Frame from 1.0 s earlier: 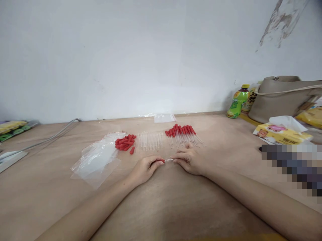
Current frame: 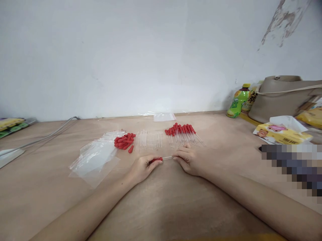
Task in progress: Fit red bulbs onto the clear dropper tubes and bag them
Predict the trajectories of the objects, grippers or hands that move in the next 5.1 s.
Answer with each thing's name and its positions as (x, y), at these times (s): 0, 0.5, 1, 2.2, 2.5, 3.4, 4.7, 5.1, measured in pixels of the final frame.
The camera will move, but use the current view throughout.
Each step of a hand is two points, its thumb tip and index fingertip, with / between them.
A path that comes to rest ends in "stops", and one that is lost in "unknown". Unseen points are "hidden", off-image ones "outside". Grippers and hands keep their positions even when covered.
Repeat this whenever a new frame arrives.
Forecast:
clear dropper tube: hidden hidden hidden hidden (161, 140) (172, 148) (166, 158) (166, 158)
red rubber bulb: (131, 149) (131, 149) (131, 149) (131, 149) (137, 151) (152, 156) (156, 160) (155, 160)
left hand: (161, 161)/(162, 159) (161, 164)/(163, 162) (162, 161)/(164, 160) (159, 160)/(162, 159) (131, 147)/(131, 148) (153, 157)/(156, 157) (159, 161)/(161, 162) (159, 161)/(160, 160)
right hand: (176, 157)/(173, 159) (172, 159)/(173, 164) (171, 160)/(175, 163) (166, 136)/(168, 140) (161, 137)/(164, 141) (179, 153)/(173, 149) (173, 158)/(169, 160) (171, 158)/(167, 158)

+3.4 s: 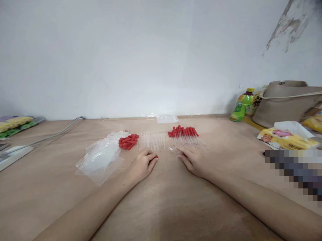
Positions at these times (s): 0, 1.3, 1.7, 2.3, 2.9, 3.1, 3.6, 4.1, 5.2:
clear dropper tube: (176, 150) (169, 160) (169, 160) (169, 163) (169, 164) (169, 163) (187, 139) hidden hidden
red rubber bulb: (156, 157) (160, 161) (158, 161) (159, 164) (160, 164) (159, 164) (183, 133) hidden hidden
left hand: (156, 158)/(159, 158) (163, 163)/(164, 163) (162, 162)/(163, 161) (163, 166)/(164, 164) (163, 166)/(164, 165) (163, 165)/(164, 164) (162, 163)/(167, 158) (161, 164)/(166, 158) (136, 142)/(135, 142)
right hand: (182, 155)/(177, 151) (176, 160)/(172, 161) (174, 160)/(170, 159) (173, 161)/(172, 165) (172, 162)/(175, 170) (171, 162)/(174, 169) (187, 141)/(188, 146) (171, 134)/(174, 139) (166, 143)/(169, 145)

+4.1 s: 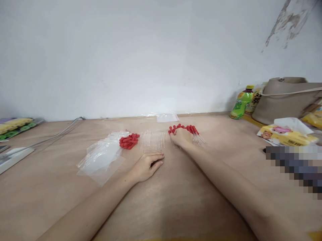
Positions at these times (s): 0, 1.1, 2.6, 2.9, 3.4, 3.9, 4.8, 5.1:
clear dropper tube: hidden hidden (170, 153) (170, 154) (171, 158) (170, 155) (170, 158) (170, 160)
red rubber bulb: hidden hidden (158, 153) (159, 153) (161, 159) (160, 155) (160, 158) (160, 161)
left hand: (163, 162)/(167, 157) (137, 142)/(136, 141) (159, 154)/(158, 150) (161, 155)/(163, 151) (163, 160)/(166, 161) (163, 158)/(165, 152) (165, 160)/(165, 159) (166, 163)/(166, 163)
right hand: (172, 133)/(174, 137) (167, 142)/(170, 144) (178, 156)/(173, 154) (177, 157)/(172, 155) (176, 158)/(170, 158) (177, 158)/(173, 156) (175, 159)/(172, 159) (175, 160)/(172, 161)

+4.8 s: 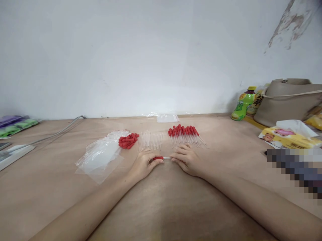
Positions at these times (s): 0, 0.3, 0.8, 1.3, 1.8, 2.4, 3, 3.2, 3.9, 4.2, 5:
clear dropper tube: (169, 158) (169, 160) (168, 162) (168, 161) (182, 139) hidden hidden hidden hidden hidden hidden
red rubber bulb: (158, 158) (159, 161) (159, 164) (159, 161) (178, 133) hidden hidden hidden hidden hidden hidden
clear dropper tube: hidden hidden hidden hidden hidden hidden hidden hidden (178, 146) (179, 147) (171, 159)
left hand: (163, 160)/(164, 160) (165, 163)/(165, 164) (165, 165)/(165, 164) (165, 164)/(165, 162) (160, 163)/(165, 155) (161, 167)/(167, 158) (162, 166)/(167, 159) (160, 166)/(166, 159) (130, 142)/(126, 141) (125, 142)/(127, 142) (161, 160)/(164, 162)
right hand: (173, 159)/(171, 159) (174, 160)/(171, 162) (171, 162)/(174, 167) (169, 161)/(172, 167) (182, 136)/(184, 144) (173, 134)/(177, 138) (161, 137)/(164, 139) (161, 137)/(164, 139) (182, 148)/(183, 150) (182, 149)/(183, 150) (178, 160)/(176, 161)

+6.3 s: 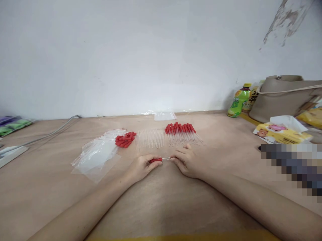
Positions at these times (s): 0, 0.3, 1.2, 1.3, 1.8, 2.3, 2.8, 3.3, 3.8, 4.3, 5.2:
clear dropper tube: (168, 159) (168, 162) (168, 160) (171, 160) (181, 131) hidden hidden hidden hidden hidden hidden
red rubber bulb: (156, 160) (157, 163) (158, 160) (162, 159) (176, 124) hidden hidden hidden hidden hidden hidden
clear dropper tube: hidden hidden hidden hidden hidden hidden hidden (163, 140) (175, 145) (173, 152) (169, 155)
left hand: (161, 163)/(162, 160) (161, 165)/(163, 164) (159, 164)/(160, 159) (157, 161)/(158, 157) (157, 161)/(162, 155) (157, 161)/(162, 155) (157, 161)/(162, 155) (131, 140)/(131, 137) (128, 139)/(129, 138) (157, 158)/(159, 157) (161, 157)/(162, 156)
right hand: (173, 158)/(172, 160) (172, 161)/(171, 165) (172, 160)/(171, 164) (174, 160)/(175, 162) (181, 129)/(182, 136) (172, 131)/(175, 135) (164, 137)/(167, 140) (166, 139)/(168, 141) (182, 149)/(178, 145) (180, 152)/(179, 154) (176, 157)/(174, 158)

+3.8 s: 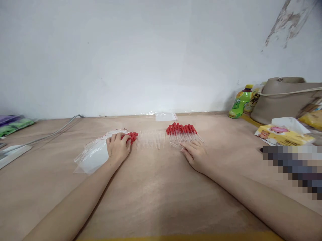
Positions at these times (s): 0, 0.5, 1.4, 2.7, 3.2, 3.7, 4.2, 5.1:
clear dropper tube: (177, 145) (175, 152) (171, 155) (171, 161) (169, 161) (186, 135) hidden hidden
red rubber bulb: hidden (158, 157) (159, 155) (160, 162) (159, 160) (183, 129) (176, 128) hidden
left hand: (130, 139)/(130, 138) (158, 158)/(161, 158) (162, 157)/(163, 156) (163, 163)/(165, 163) (162, 162)/(164, 161) (160, 160)/(164, 155) stops
right hand: (183, 150)/(180, 146) (182, 153)/(181, 154) (177, 157)/(176, 158) (175, 159)/(176, 164) (172, 161)/(176, 164) (186, 135)/(187, 140) (180, 131)/(178, 134) (180, 132)/(180, 129)

